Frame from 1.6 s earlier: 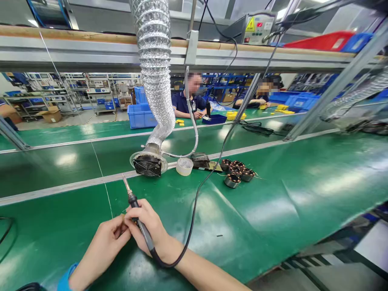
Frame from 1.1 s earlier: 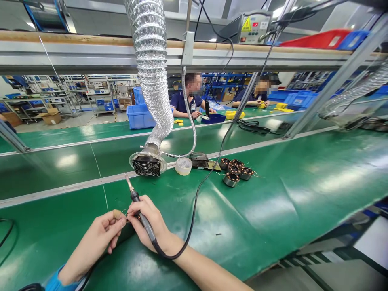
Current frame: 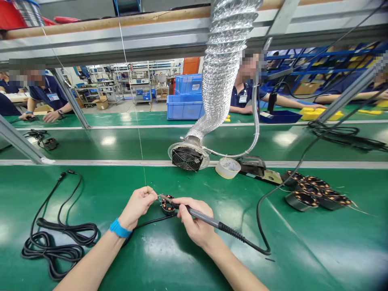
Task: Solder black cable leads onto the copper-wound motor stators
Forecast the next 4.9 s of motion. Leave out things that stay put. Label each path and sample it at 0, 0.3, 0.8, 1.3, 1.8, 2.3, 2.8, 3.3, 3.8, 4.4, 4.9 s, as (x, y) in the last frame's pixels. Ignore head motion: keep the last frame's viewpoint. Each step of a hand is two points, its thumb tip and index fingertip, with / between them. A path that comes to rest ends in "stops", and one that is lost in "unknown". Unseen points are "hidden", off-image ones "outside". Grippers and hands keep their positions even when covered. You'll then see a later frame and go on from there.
soldering iron: (197, 214) (196, 213) (201, 211) (199, 211) (176, 205) (174, 205) (175, 201) (177, 200) (182, 197) (180, 200) (204, 210)
black power cable: (52, 251) (52, 252) (53, 251) (51, 251) (48, 255) (135, 231) (137, 228) (138, 226) (139, 225) (59, 248) (53, 251)
left hand: (159, 195)/(155, 197) (160, 194)/(154, 196) (161, 195)/(155, 197) (161, 194)/(155, 197) (162, 196)/(158, 201) (167, 198)/(161, 205) (163, 195)/(157, 203) (166, 196)/(157, 202) (166, 195)/(155, 202) (164, 197)/(157, 202) (161, 199)/(157, 204)
right hand: (181, 204)/(172, 205) (180, 203)/(171, 204) (185, 201)/(175, 202) (183, 201)/(175, 203) (166, 197)/(160, 184) (168, 200)/(160, 186) (166, 203)/(161, 184) (165, 204)/(163, 182) (164, 204)/(167, 178) (169, 199)/(166, 182) (186, 196)/(178, 197)

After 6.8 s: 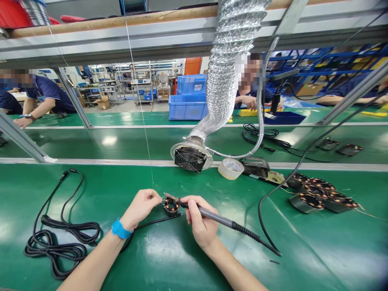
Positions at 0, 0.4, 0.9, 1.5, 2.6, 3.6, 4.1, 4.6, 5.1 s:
soldering iron: (207, 213) (181, 209) (177, 212) (180, 213) (207, 232) (215, 222) (212, 220) (180, 204) (185, 201)
copper-wound motor stator: (171, 206) (168, 208) (168, 204) (168, 202) (172, 205) (172, 205) (172, 205) (172, 204) (179, 197)
black power cable: (55, 251) (54, 251) (55, 252) (55, 252) (57, 251) (56, 251) (56, 251) (132, 244) (134, 227)
right hand: (190, 199)/(181, 202) (171, 200)/(164, 189) (170, 203)/(161, 192) (172, 206)/(164, 195) (189, 213)/(180, 222) (196, 206)/(186, 212) (194, 203)/(185, 206) (168, 212)/(168, 187) (172, 203)/(174, 182)

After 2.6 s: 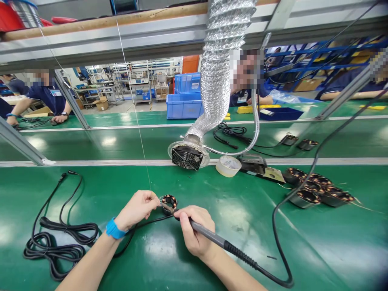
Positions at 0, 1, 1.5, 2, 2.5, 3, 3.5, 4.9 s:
soldering iron: (202, 230) (209, 220) (207, 217) (177, 203) (182, 199) (182, 198) (178, 204) outside
copper-wound motor stator: (169, 204) (169, 204) (169, 204) (169, 202) (175, 195) (176, 196) (169, 198) (166, 190)
black power cable: (53, 251) (52, 252) (52, 252) (128, 243) (131, 226) (67, 248) (59, 253) (150, 191)
left hand: (163, 201)/(159, 207) (162, 200)/(158, 206) (162, 200)/(158, 206) (164, 194)/(156, 204) (160, 192)/(152, 198) (167, 193)/(161, 197) (169, 196)/(165, 202) (166, 197)/(164, 191)
right hand: (184, 212)/(175, 220) (192, 204)/(182, 210) (190, 201)/(181, 205) (165, 211)/(165, 186) (169, 202)/(171, 181) (171, 202)/(171, 183) (172, 198)/(164, 186) outside

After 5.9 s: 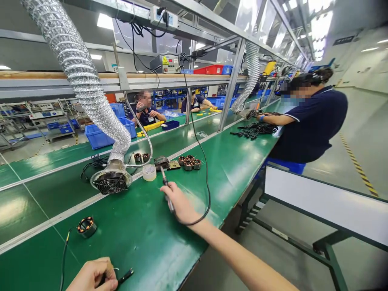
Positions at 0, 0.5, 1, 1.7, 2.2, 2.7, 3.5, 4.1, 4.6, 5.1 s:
soldering iron: (169, 196) (108, 237) (117, 233) (117, 232) (116, 232) (116, 234) (117, 231) (118, 231) (118, 230) (121, 224)
copper-wound motor stator: (169, 185) (145, 205) (111, 234) (111, 237) (111, 240) (109, 239) (111, 239) (110, 239) (112, 236) (115, 229)
black power cable: (123, 279) outside outside outside outside outside outside outside outside outside
left hand: (124, 274)/(107, 290) (104, 240)/(100, 256) (100, 245)/(98, 257) (94, 235)/(96, 248) (95, 245)/(94, 258) (95, 231)/(99, 242) (99, 234)/(97, 251) (93, 230)/(94, 243) (103, 233)/(104, 244) (111, 255)/(104, 259)
right hand: (172, 198)/(161, 191) (109, 244)/(96, 241) (110, 242)/(101, 231) (109, 245)/(102, 234) (111, 248)/(101, 235) (109, 249)/(100, 236) (109, 249)/(102, 234) (110, 249)/(102, 233) (110, 243)/(103, 231) (113, 240)/(107, 222)

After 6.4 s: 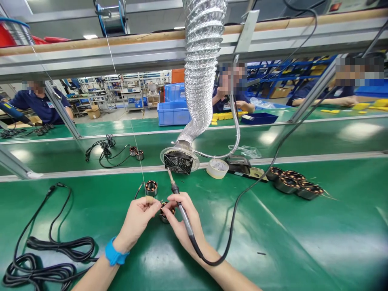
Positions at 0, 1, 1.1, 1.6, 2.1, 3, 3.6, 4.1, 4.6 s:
soldering iron: (183, 213) (192, 213) (198, 213) (198, 218) (205, 215) (183, 213) (173, 214) (176, 211) (181, 212)
left hand: (163, 203)/(160, 207) (156, 202)/(152, 206) (156, 203)/(152, 207) (155, 202)/(150, 207) (155, 202)/(150, 207) (157, 203)/(153, 209) (161, 202)/(157, 211) (157, 203)/(153, 209) (159, 206)/(157, 211)
right hand: (166, 207)/(168, 200) (177, 201)/(172, 195) (182, 201)/(175, 200) (179, 207)/(172, 214) (185, 203)/(177, 209) (169, 202)/(163, 198) (165, 206)/(156, 200) (165, 206)/(159, 198) (168, 203)/(165, 195)

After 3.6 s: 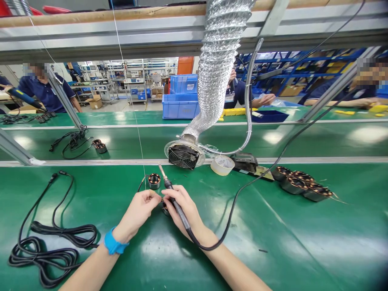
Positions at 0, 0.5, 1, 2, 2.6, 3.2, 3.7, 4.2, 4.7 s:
soldering iron: (178, 208) (180, 205) (185, 206) (216, 218) (219, 217) (194, 213) (180, 211) stops
right hand: (169, 200)/(160, 193) (168, 200)/(163, 192) (171, 197)/(169, 189) (195, 202)/(185, 209) (198, 202)/(186, 208) (178, 198)/(172, 196) (170, 201)/(163, 193) (170, 204)/(164, 195) (170, 204)/(164, 196)

